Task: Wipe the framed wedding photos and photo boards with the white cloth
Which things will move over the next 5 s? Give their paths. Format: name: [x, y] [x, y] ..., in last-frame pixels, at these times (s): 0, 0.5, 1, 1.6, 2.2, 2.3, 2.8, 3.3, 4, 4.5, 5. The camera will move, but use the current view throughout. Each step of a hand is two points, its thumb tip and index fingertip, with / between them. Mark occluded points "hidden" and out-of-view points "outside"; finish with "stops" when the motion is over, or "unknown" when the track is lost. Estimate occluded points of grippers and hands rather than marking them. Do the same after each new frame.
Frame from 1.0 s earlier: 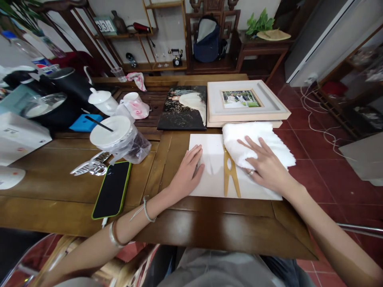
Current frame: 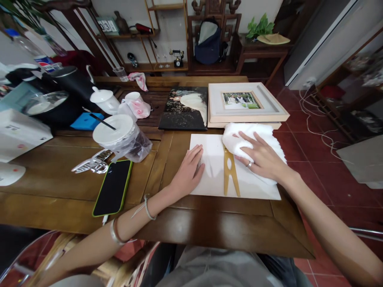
white fluffy cloth: [253, 147] [267, 194] [248, 149] [244, 188] [235, 149] [234, 159] [230, 164] [231, 163] [238, 151] [226, 186] [223, 137]
white photo board with couple portrait: [232, 166] [228, 163] [231, 166] [227, 156] [227, 180] [216, 187] [255, 157] [258, 160] [226, 179] [234, 150] [231, 166]
left hand: [204, 164]/[207, 149] [204, 164]/[207, 150] [204, 164]/[208, 149] [200, 160]/[205, 148] [199, 160]/[206, 148] [198, 160]/[206, 148] [198, 160]/[206, 148] [198, 160]/[206, 148] [199, 159]/[206, 148] [196, 155]/[205, 149] [204, 164]/[209, 154]
right hand: [239, 159]/[238, 157] [264, 227]/[265, 232] [234, 163]/[235, 165] [241, 226]/[240, 228] [220, 167]/[217, 164] [222, 184]/[218, 183] [225, 189]/[222, 189] [219, 188]/[214, 186] [222, 164]/[221, 163] [232, 220]/[222, 224] [237, 153]/[226, 155]

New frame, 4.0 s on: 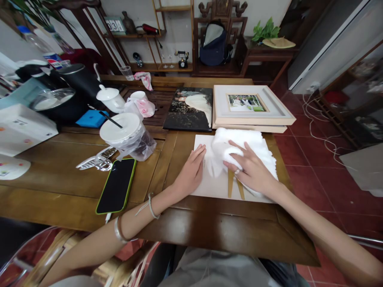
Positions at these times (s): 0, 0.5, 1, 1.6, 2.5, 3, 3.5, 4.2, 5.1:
white fluffy cloth: [243, 154] [231, 189] [230, 139] [262, 146] [220, 145] [273, 153] [266, 145] [282, 195] [268, 199]
white photo board with couple portrait: [230, 182] [240, 152] [236, 169] [236, 168] [236, 176] [235, 167] [236, 169] [233, 168] [231, 171]
left hand: [203, 160]/[210, 150] [202, 156]/[210, 150] [208, 166]/[214, 156] stops
right hand: [227, 166]/[225, 165] [237, 223]/[227, 227] [243, 155]/[232, 157] [268, 155]/[260, 153] [231, 154]/[216, 152] [286, 173]/[282, 174] [259, 158]/[255, 158] [286, 227]/[275, 228] [273, 237]/[255, 234]

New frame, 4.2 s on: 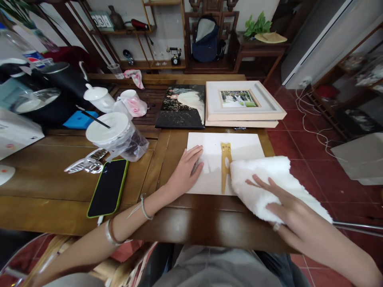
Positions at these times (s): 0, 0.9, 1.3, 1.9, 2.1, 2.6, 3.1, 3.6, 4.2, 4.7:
white fluffy cloth: [273, 188] [260, 192] [246, 158] [245, 178] [244, 179] [237, 143] [238, 189] [235, 142] [234, 181] [232, 153]
white photo board with couple portrait: [226, 163] [224, 167] [224, 169] [226, 148] [227, 150] [227, 169] [227, 150] [228, 168] [228, 145] [212, 184]
right hand: [277, 219]/[266, 220] [265, 229]/[248, 227] [235, 172]/[237, 173] [249, 208]/[240, 209] [252, 209]/[248, 213] [228, 161]/[219, 157] [243, 223]/[230, 224] [232, 160]/[220, 155] [246, 210]/[234, 214] [214, 177]/[209, 168]

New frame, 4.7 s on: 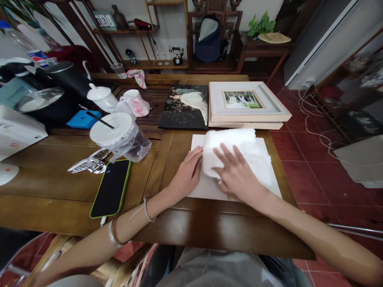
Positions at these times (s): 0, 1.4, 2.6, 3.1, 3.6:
white fluffy cloth: [236, 155] [238, 180] [272, 152] [275, 168] [276, 167]
white photo board with couple portrait: [215, 187] [232, 149] [233, 168] stops
left hand: [200, 162]/[208, 151] [204, 164]/[211, 155] [205, 166]/[211, 159] [206, 166]/[205, 152] [201, 149]/[193, 138]
right hand: [218, 179]/[212, 170] [254, 202]/[252, 210] [278, 175]/[268, 176] [294, 199]/[281, 205] [277, 193]/[272, 198]

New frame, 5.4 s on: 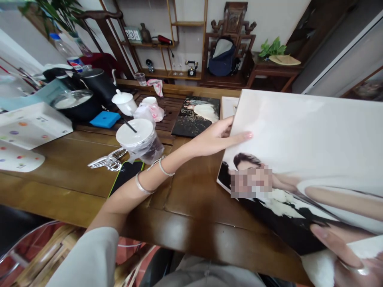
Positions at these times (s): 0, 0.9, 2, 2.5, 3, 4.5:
white fluffy cloth: [326, 267] [310, 254] hidden [279, 191] [266, 212] [265, 214]
white photo board with couple portrait: [302, 171] [259, 193] [229, 184] [211, 182] [194, 185] [188, 176]
black photo board with white gown: [197, 116] [197, 116] [197, 116] [197, 116] [197, 116] [195, 109]
left hand: [257, 135]/[258, 128] [226, 150]/[226, 146] [208, 146]/[209, 146] [192, 148]/[193, 149] [180, 155]/[182, 152] [172, 169]/[172, 152]
right hand: [302, 230]/[316, 226] [285, 212]/[287, 216] unknown

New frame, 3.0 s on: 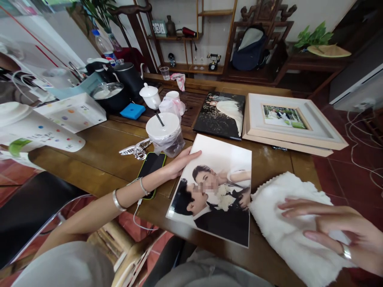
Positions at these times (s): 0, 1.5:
white photo board with couple portrait: [214, 185] [210, 175]
black photo board with white gown: [221, 115] [219, 106]
left hand: [203, 153]/[204, 150] [195, 166]/[194, 149]
right hand: [308, 227]/[322, 239] [223, 120]/[220, 111]

